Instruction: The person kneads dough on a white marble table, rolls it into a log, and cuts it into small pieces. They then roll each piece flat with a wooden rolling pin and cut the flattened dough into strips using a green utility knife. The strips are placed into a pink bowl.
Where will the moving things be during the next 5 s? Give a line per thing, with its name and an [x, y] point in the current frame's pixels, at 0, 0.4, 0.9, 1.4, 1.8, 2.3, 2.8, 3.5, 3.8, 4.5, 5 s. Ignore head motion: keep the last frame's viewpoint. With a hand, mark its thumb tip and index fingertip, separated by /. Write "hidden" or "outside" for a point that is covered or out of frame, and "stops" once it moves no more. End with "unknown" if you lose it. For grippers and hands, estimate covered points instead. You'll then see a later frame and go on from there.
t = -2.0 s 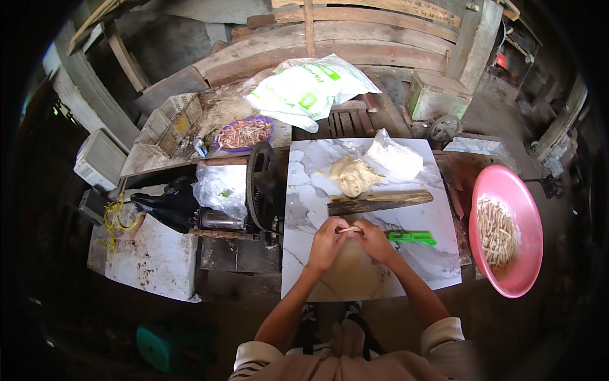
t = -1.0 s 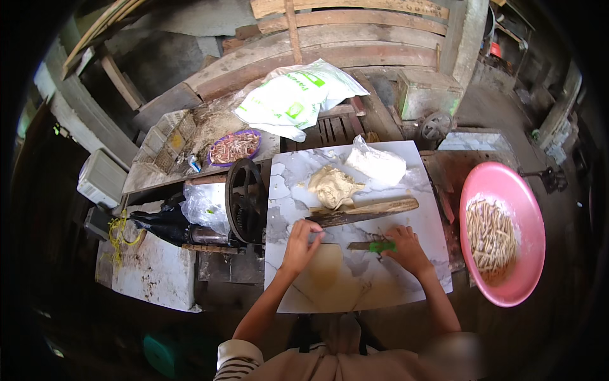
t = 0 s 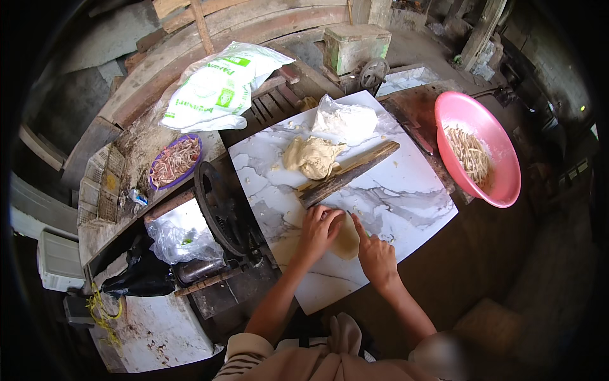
green-handled knife: [364, 233] [362, 236] [362, 240] [367, 259] [392, 260] [397, 222] [398, 227] [398, 227] [390, 226] [338, 245] [334, 245]
thin dough strip: hidden hidden hidden hidden [357, 229] [351, 210] [355, 215] [334, 168] [324, 178] hidden hidden
left hand: [339, 223]/[341, 211] [338, 224]/[341, 211] [339, 224]/[343, 211] [340, 224]/[344, 211] [345, 222]/[348, 212] [346, 218]/[346, 213] [351, 216]/[348, 214] [325, 174]/[322, 171] [316, 217]/[314, 212] [319, 248]/[315, 226] [322, 248]/[318, 225]
right hand: [369, 247]/[357, 214] [365, 250]/[357, 214] [365, 250]/[355, 218] [370, 272]/[366, 239] [391, 268]/[390, 242] [384, 218]/[385, 200] [353, 224]/[355, 214] [344, 172]/[351, 164] [383, 222]/[388, 207] [345, 249]/[328, 220] [339, 252]/[325, 221]

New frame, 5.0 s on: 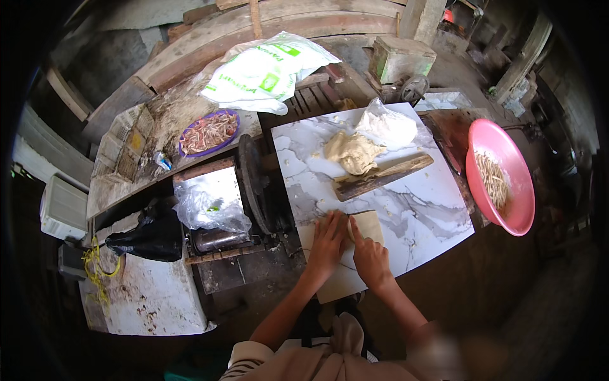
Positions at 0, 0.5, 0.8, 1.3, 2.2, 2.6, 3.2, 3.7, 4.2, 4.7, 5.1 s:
green-handled knife: [359, 239] [357, 240] [355, 243] [358, 261] [420, 219] [411, 234] [411, 234] [408, 221] [403, 227] [397, 229] [396, 228]
thin dough strip: hidden hidden hidden hidden [349, 223] [375, 171] [369, 173] [357, 175] hidden hidden hidden
left hand: [344, 242]/[346, 218] [344, 242]/[346, 218] [339, 241]/[344, 217] [341, 240]/[344, 218] [349, 222]/[343, 217] [367, 172]/[366, 168] [351, 178]/[347, 167] [351, 250]/[340, 231] [363, 266]/[355, 244] stops
right hand: [361, 248]/[354, 216] [358, 249]/[354, 215] [355, 253]/[355, 217] [358, 269]/[359, 236] [416, 219]/[422, 198] [372, 177]/[374, 173] [378, 171]/[386, 164] [405, 229]/[409, 216] [382, 234]/[382, 229] [376, 238]/[376, 235] [375, 239]/[376, 237]

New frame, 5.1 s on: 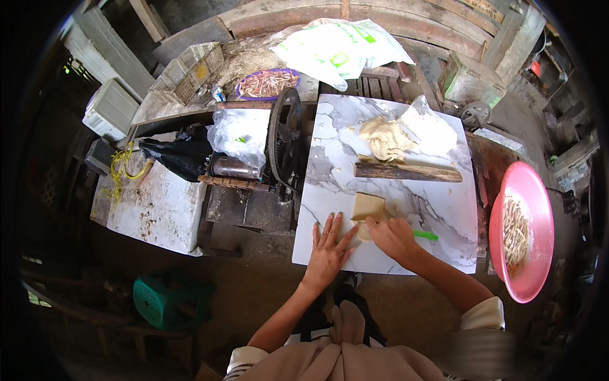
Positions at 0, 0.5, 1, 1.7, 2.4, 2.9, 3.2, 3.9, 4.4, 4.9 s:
green-handled knife: [399, 229] [400, 225] [412, 227] [439, 231] [433, 225] [432, 225] [433, 231] [384, 233] [379, 230] [376, 232]
rounded dough offcut: [364, 232] [364, 232] [364, 232] [350, 232] [389, 157] [391, 152] [397, 153] stops
left hand: [352, 249]/[356, 226] [350, 248]/[356, 225] [350, 248]/[355, 226] [357, 233]/[359, 229] [386, 152]/[384, 148] [386, 155]/[393, 153] [390, 158]/[395, 156] [369, 227]/[378, 198] [369, 220]/[378, 199] [368, 219]/[379, 199]
right hand: [374, 228]/[376, 227] [379, 227]/[381, 226] [391, 228]/[393, 228] [418, 226]/[426, 214] [417, 167]/[417, 158] [420, 227]/[430, 215] [425, 227]/[433, 218] [379, 245]/[391, 212] [376, 239]/[386, 209] [374, 243]/[386, 211]

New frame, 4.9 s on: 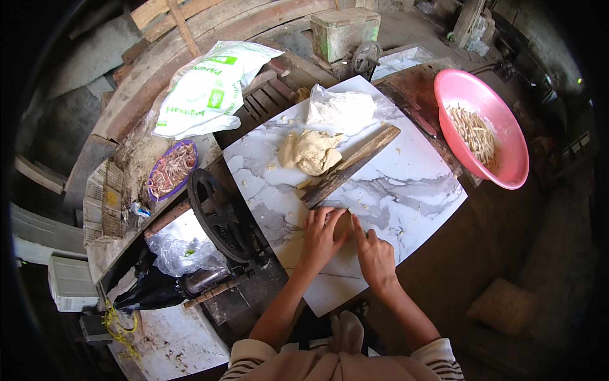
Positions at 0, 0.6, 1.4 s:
green-handled knife: [363, 237] [370, 254] [360, 236]
right hand: [368, 246]/[357, 214] [375, 264]/[366, 234] [364, 248]/[357, 214]

